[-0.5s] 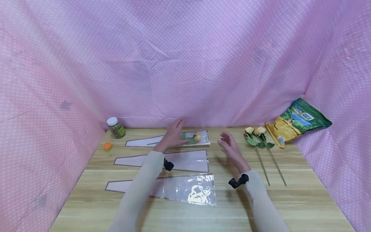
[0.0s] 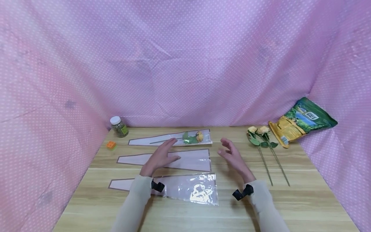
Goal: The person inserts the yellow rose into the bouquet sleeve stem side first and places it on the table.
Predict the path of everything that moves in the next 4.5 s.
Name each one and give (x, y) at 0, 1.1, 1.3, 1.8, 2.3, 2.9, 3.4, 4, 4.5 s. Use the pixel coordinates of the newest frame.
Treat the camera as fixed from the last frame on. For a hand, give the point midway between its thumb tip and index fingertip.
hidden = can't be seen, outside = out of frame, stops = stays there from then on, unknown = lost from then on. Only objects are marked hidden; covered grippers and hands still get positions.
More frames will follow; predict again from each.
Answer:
clear pink bouquet sleeve: (181, 160) (181, 160) (181, 160) (180, 159) (180, 159) (179, 158) (161, 159) stops
left hand: (177, 149) (178, 161) (177, 161) (177, 161) (178, 161) (179, 161) (182, 164) (187, 163) (188, 159)
right hand: (220, 146) (207, 161) (207, 161) (207, 161) (206, 160) (205, 154) (208, 149) (207, 146) (201, 147)

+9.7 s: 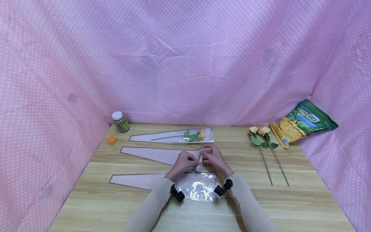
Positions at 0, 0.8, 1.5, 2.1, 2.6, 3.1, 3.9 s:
right hand: (201, 151) (202, 152) (204, 152) (202, 152) (206, 152) (209, 153) (209, 153)

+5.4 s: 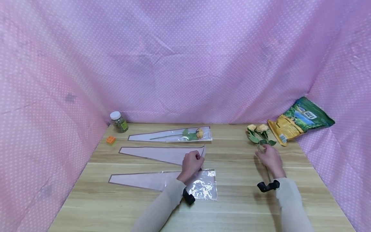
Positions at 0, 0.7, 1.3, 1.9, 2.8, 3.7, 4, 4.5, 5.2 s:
yellow rose with stem: (259, 146) (258, 147) (258, 146) (259, 143) (267, 134) (257, 134) (251, 135) (238, 135) (233, 135)
right hand: (260, 150) (260, 153) (260, 153) (261, 149) (264, 140) (249, 137) (244, 137) (232, 137) (226, 138)

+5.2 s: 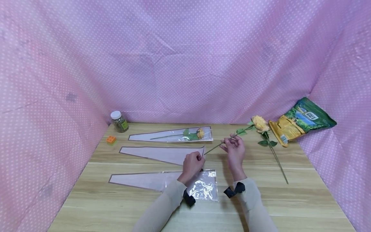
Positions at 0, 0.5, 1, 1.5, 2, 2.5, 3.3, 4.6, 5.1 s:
clear pink bouquet sleeve: (167, 155) (167, 155) (168, 155) (168, 155) (168, 155) (166, 156) (166, 156) (165, 162) (165, 162)
yellow rose with stem: (234, 135) (232, 139) (230, 144) (226, 148) (223, 149) (222, 149) stops
left hand: (201, 162) (203, 161) (205, 160) (206, 160) (207, 160) (207, 159) (205, 159) (205, 156) (206, 156)
right hand: (227, 138) (226, 142) (225, 146) (222, 149) (223, 147) (226, 149) (229, 147) stops

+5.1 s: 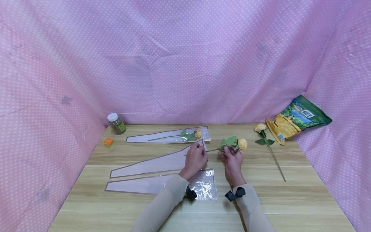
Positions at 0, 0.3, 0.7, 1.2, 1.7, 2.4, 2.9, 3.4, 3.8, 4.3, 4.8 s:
yellow rose with stem: (217, 149) (215, 149) (214, 150) (213, 151) (212, 151) (212, 150) (210, 150) (209, 150) (210, 148) (212, 150) (212, 150)
left hand: (204, 156) (205, 155) (206, 155) (207, 155) (209, 154) (208, 154) (208, 154) (208, 153) (208, 153) stops
right hand: (226, 145) (223, 145) (223, 145) (221, 147) (223, 147) (234, 144) (232, 144) (228, 146) (225, 147) (219, 148) (216, 150)

